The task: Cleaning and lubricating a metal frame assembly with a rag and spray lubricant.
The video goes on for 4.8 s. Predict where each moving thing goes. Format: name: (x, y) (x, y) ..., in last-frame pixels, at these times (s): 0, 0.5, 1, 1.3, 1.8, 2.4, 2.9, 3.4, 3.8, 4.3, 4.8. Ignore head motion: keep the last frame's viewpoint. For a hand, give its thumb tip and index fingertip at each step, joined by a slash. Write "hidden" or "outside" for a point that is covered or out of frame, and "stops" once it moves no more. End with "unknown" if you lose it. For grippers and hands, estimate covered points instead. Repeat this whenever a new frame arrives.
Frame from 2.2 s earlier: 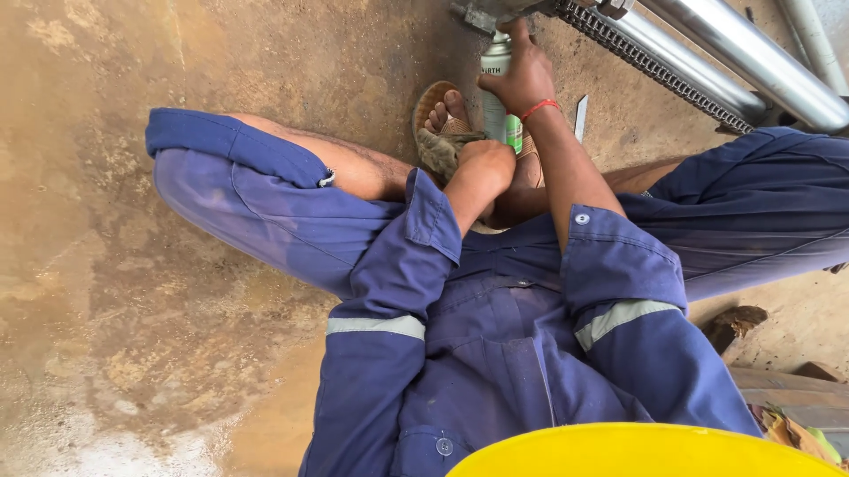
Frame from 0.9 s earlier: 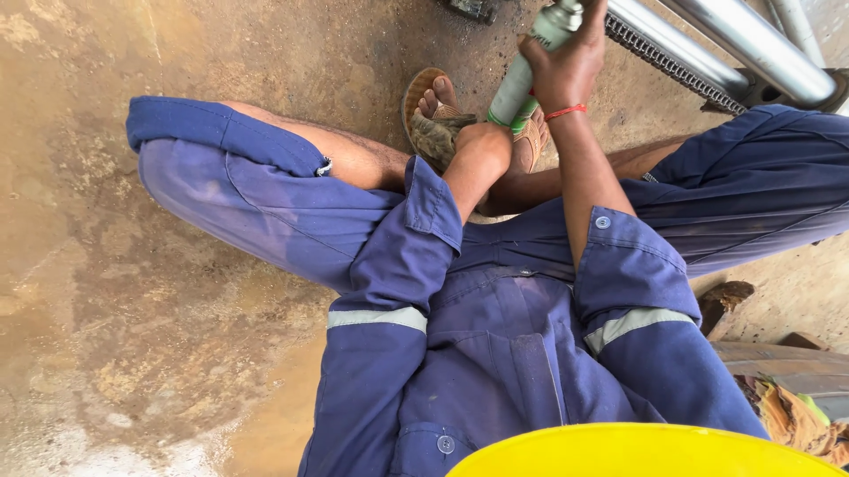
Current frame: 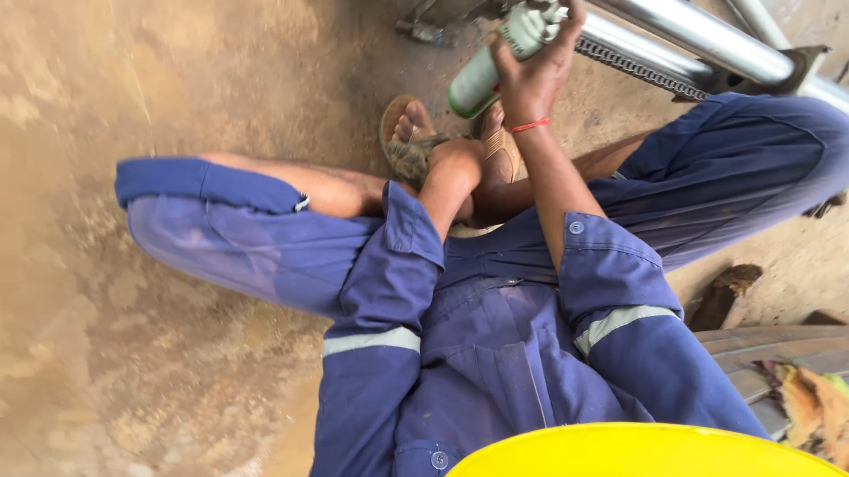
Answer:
green and white spray can: (495, 64) (554, 55) (580, 46) (579, 50) outside (715, 171) (728, 202) (728, 202) hidden hidden hidden
dirty grey-brown rag: (417, 156) (415, 149) (414, 149) (412, 149) (421, 153) (485, 165) (519, 155) (562, 166) (523, 148) (513, 48) (521, 25)
left hand: (474, 160)/(473, 161) (467, 163)/(467, 158) (465, 162)/(466, 157) (465, 163)/(465, 157) (466, 157)/(466, 147) (491, 171)/(493, 147) (536, 168)/(513, 125) (579, 184)/(556, 138) (527, 184)/(478, 129) (544, 58)/(526, 43) (575, 51)/(533, 12)
right hand: (494, 38)/outside (526, 41)/outside (545, 41)/outside (539, 44)/outside (781, 56)/outside (673, 162)/(742, 152) (657, 171)/(719, 174) (709, 203)/(766, 214) outside (821, 244)/(805, 224) (839, 231)/(808, 217)

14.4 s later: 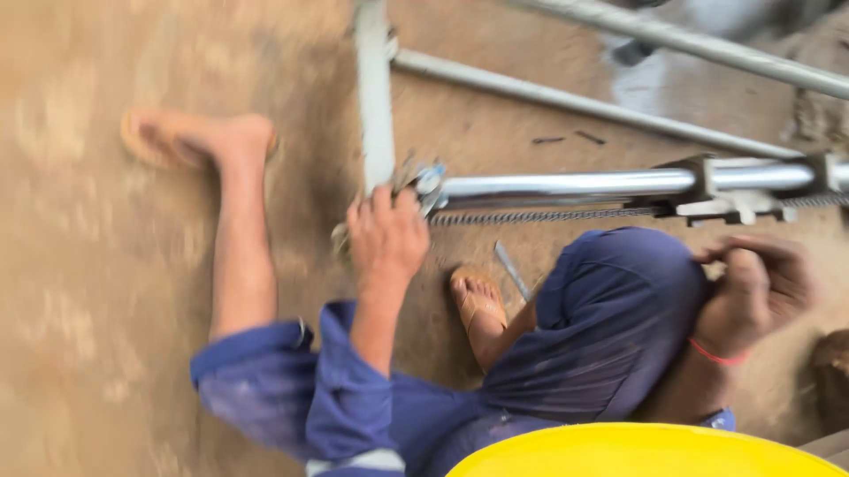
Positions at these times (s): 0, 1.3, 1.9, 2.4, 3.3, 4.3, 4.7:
dirty grey-brown rag: (348, 238) (413, 293) (411, 279) (396, 206) (404, 229) (396, 233) (401, 207)
left hand: (413, 212)/(404, 203) (431, 216)/(415, 225) (410, 200)/(401, 209) (408, 214)/(391, 207) (407, 199)/(389, 197) (384, 160)/(376, 184) (410, 234)/(395, 218)
right hand: (740, 250)/(728, 250) (706, 288)/(699, 281) (700, 268)/(689, 264) (709, 255)/(702, 257) (463, 434)/(461, 425) (519, 323)/(504, 281) (520, 329)/(497, 279)

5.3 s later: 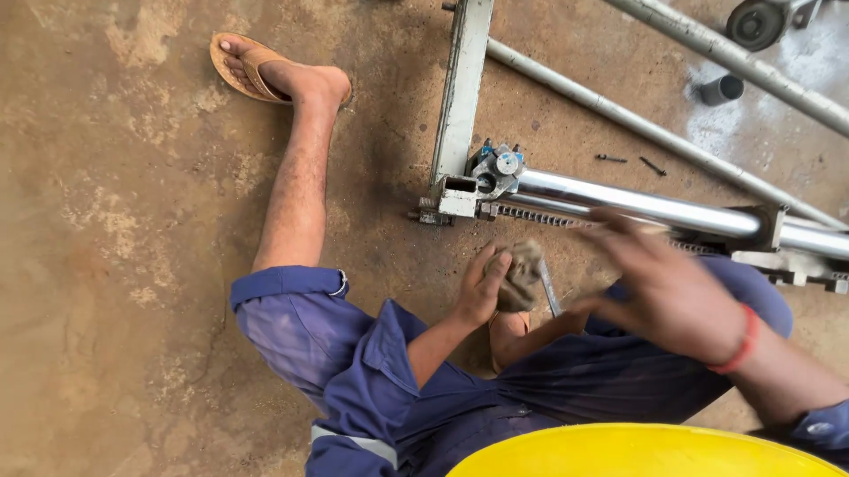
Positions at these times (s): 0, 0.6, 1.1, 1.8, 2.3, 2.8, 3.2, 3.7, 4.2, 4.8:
dirty grey-brown rag: (520, 273) (494, 163) (504, 170) (504, 177) (488, 164) (548, 150) (505, 178) (507, 188) (490, 187) (479, 193)
left hand: (505, 256)/(522, 255) (438, 217)/(442, 208) (440, 214)/(442, 207) (427, 211)/(430, 202) (427, 205)/(425, 193) (429, 207)/(427, 198) (429, 210)/(426, 199) (424, 208)/(423, 200) (421, 213)/(420, 206) (417, 211)/(416, 207)
right hand: (589, 316)/(584, 234) (493, 195)/(475, 151) (491, 152)/(477, 133) (517, 225)/(486, 188) (502, 206)/(477, 175) (552, 144)/(547, 128) (514, 208)/(501, 187) (519, 200)/(499, 180) (517, 195)/(510, 189) (497, 202)/(466, 167)

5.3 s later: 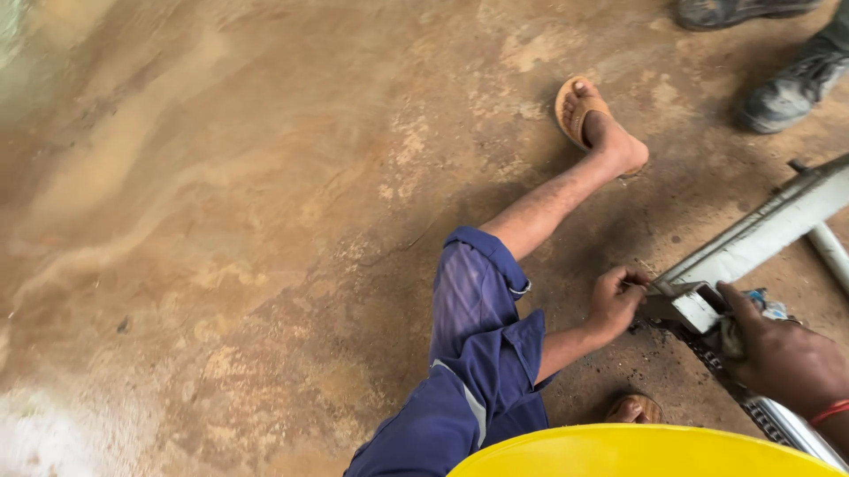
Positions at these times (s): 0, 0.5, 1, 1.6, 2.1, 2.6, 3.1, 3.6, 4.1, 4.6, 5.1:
dirty grey-brown rag: (734, 331) (739, 349) (745, 344) (744, 353) (791, 340) (741, 329) (742, 337) (742, 335) (740, 335) (744, 333) (753, 364)
left hand: (643, 289)/(649, 284) (647, 291)/(651, 287) (642, 292)/(648, 287) (632, 302)/(636, 296) (626, 304)/(631, 297) (620, 306)/(624, 300) (619, 305)/(624, 298) (621, 307)/(627, 303) (619, 307)/(626, 303) (615, 307)/(622, 302) (623, 310)/(627, 304)
right hand: (733, 356)/(735, 289) (739, 371)/(752, 302) (743, 356)/(723, 309) (730, 372)/(726, 293) (782, 358)/(793, 322) (734, 343)/(746, 329) (733, 341)/(737, 333) (737, 332)/(742, 320) (743, 330)/(738, 320) (735, 346)/(743, 327) (741, 398)/(750, 364)

